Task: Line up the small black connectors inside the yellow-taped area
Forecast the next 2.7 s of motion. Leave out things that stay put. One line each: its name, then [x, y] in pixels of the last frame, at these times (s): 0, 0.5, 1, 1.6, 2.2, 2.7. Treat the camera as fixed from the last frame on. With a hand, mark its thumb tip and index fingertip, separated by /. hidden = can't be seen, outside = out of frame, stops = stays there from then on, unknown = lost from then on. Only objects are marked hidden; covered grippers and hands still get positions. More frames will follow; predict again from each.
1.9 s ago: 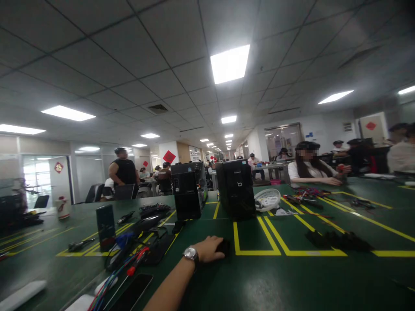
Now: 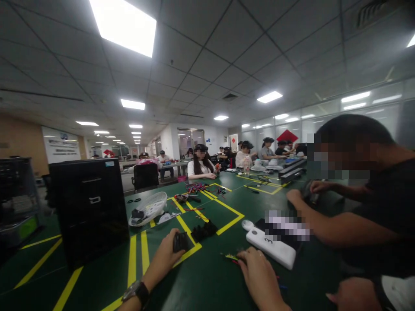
small black connector: [180, 242] [172, 286] [137, 309] outside outside outside
left hand: [182, 249]/[181, 236] [185, 297]/[173, 258] [138, 283]/[150, 270] [130, 297]/[145, 285] [136, 304]/[147, 287] [148, 309]/[151, 285]
right hand: [245, 258]/[238, 259] [215, 261]/[206, 260] [144, 303]/outside outside outside outside

